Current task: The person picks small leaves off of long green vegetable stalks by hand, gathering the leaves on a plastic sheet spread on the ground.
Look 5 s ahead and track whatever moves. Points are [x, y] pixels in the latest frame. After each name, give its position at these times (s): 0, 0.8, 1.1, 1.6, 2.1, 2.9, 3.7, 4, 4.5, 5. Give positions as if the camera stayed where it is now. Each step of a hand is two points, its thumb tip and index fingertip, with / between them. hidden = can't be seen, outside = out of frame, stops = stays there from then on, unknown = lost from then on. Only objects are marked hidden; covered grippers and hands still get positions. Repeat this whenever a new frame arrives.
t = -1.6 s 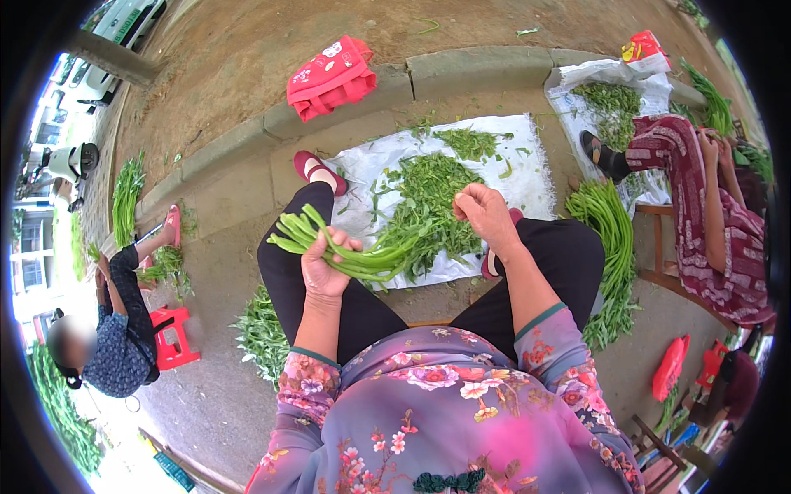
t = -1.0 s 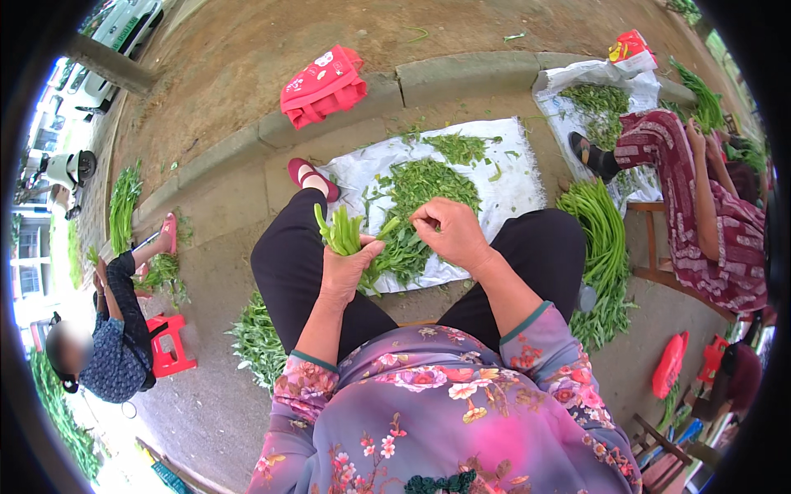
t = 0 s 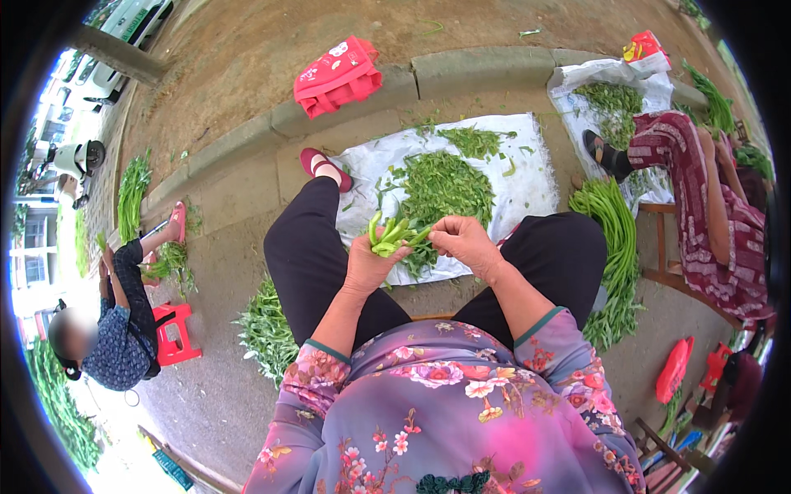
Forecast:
bunch of green vegetable stalks: [388, 241] [392, 238] [391, 238] [386, 234] [394, 240] [406, 246] [385, 241] [379, 237] [388, 239] [391, 241]
left hand: [407, 250]/[402, 242] [408, 252]/[406, 246] [409, 252]/[409, 246] [408, 249]/[405, 244] [411, 255]/[409, 248] [419, 265]/[416, 256] [408, 257]/[404, 251] [405, 248]/[399, 242] [408, 253]/[405, 247] [408, 255]/[407, 249]
right hand: [431, 234]/[431, 239] [437, 249]/[445, 251] [435, 250]/[444, 253] [495, 197]/[500, 207] [452, 232]/[452, 227] [447, 258]/[452, 256] [457, 207]/[456, 213] [465, 203]/[463, 196] [436, 246]/[434, 240] [438, 247]/[439, 247]

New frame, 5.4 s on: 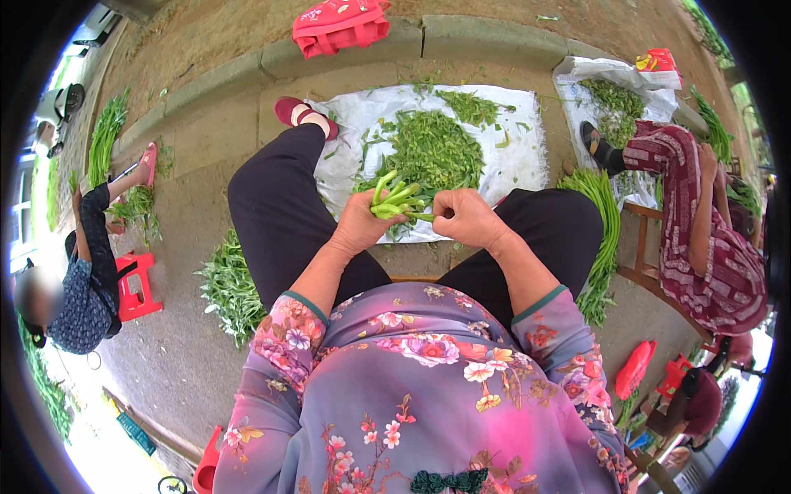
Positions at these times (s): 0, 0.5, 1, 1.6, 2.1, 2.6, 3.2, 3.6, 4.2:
bunch of green vegetable stalks: [391, 204] [383, 195] [358, 182] [381, 182] [384, 183] [383, 185] [392, 192] [393, 194] [387, 190]
left hand: [405, 218]/[402, 206] [393, 209]/[392, 198] [389, 181]/[384, 176] [412, 195]/[407, 191] [414, 196]/[410, 193] [409, 200]/[406, 196] [406, 206]/[403, 201] stops
right hand: [438, 223]/[442, 221] [437, 252]/[439, 248] [473, 163]/[470, 143] [419, 190]/[419, 192] [430, 175]/[435, 186] [447, 174]/[446, 170] [449, 192]/[449, 189] [446, 205]/[447, 202] [446, 199]/[448, 200]

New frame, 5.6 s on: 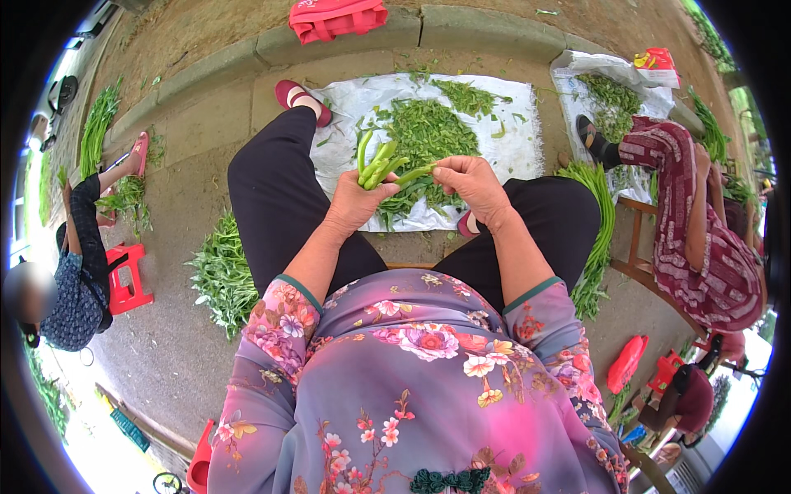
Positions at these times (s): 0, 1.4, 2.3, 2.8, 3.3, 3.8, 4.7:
bunch of green vegetable stalks: [377, 172] [361, 167] [382, 178] [378, 172] [366, 170] [370, 169] [381, 174]
right hand: [435, 171]/[431, 174] [469, 146]/[471, 143] [442, 186]/[441, 184] [443, 175]/[443, 177] [463, 143]/[463, 148] [440, 171]/[438, 164] [435, 175]/[433, 178]

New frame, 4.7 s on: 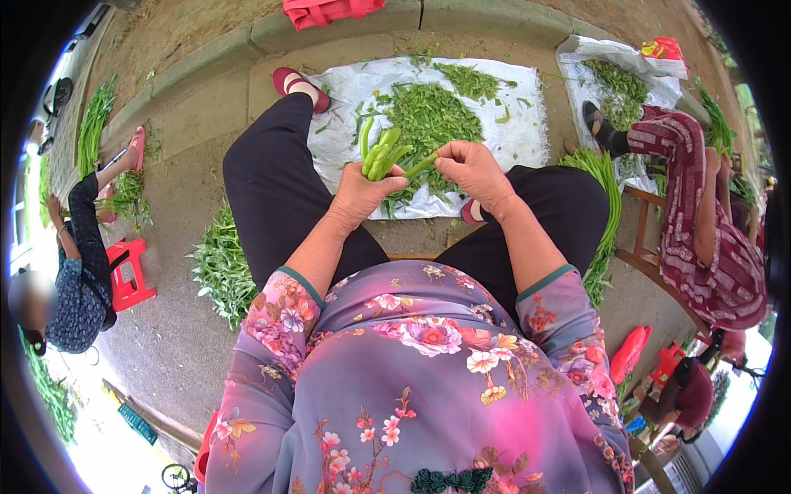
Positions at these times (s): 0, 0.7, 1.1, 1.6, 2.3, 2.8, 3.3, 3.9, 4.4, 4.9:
right hand: [438, 163]/[435, 165] [436, 170]/[445, 171] [441, 174]/[446, 170] [469, 153]/[475, 150] [449, 167]/[442, 160] [442, 190]/[444, 188] [441, 183]/[445, 182] [484, 126]/[485, 131] [475, 139]/[468, 128] [441, 184]/[440, 182]

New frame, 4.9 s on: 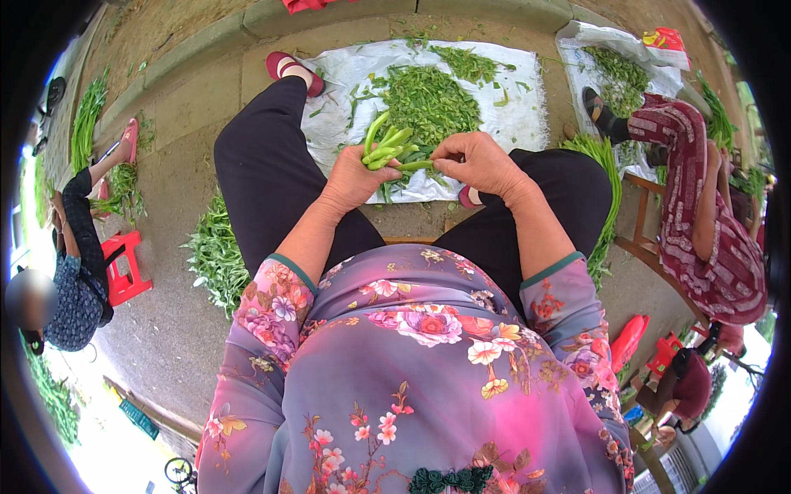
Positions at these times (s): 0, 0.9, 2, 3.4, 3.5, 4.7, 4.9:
bunch of green vegetable stalks: [386, 151] [377, 140] [362, 138] [358, 139] [355, 137] [384, 155] [384, 155]
left hand: [398, 176]/[396, 167] [408, 161]/[400, 154] [393, 155]/[386, 149] [391, 162]/[387, 155] [386, 156]/[382, 150] [394, 171]/[393, 165] [393, 172]/[393, 166]
right hand: [439, 165]/[437, 163] [442, 130]/[443, 135] [444, 132]/[440, 122] [452, 134]/[451, 133] [458, 129]/[458, 129] [431, 160]/[430, 158] [431, 162]/[433, 161]

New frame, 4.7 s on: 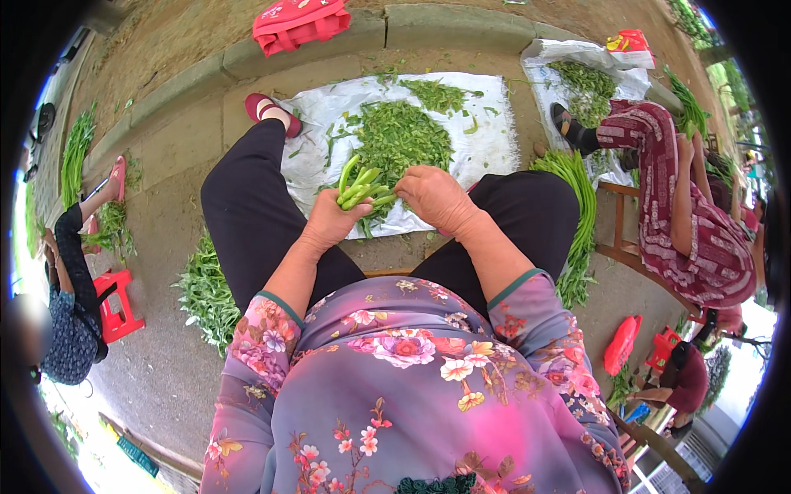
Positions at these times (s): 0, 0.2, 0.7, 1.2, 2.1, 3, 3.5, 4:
bunch of green vegetable stalks: [358, 194] [358, 194] [349, 186] [344, 186] [344, 187] [344, 189] [345, 187] [352, 192]
right hand: [402, 195]/[402, 194] [402, 197]/[404, 196] [399, 181]/[399, 184] [436, 148]/[435, 151] [426, 162]/[422, 156] [392, 187]/[387, 195] [395, 195]/[394, 198] [411, 198]/[416, 197]

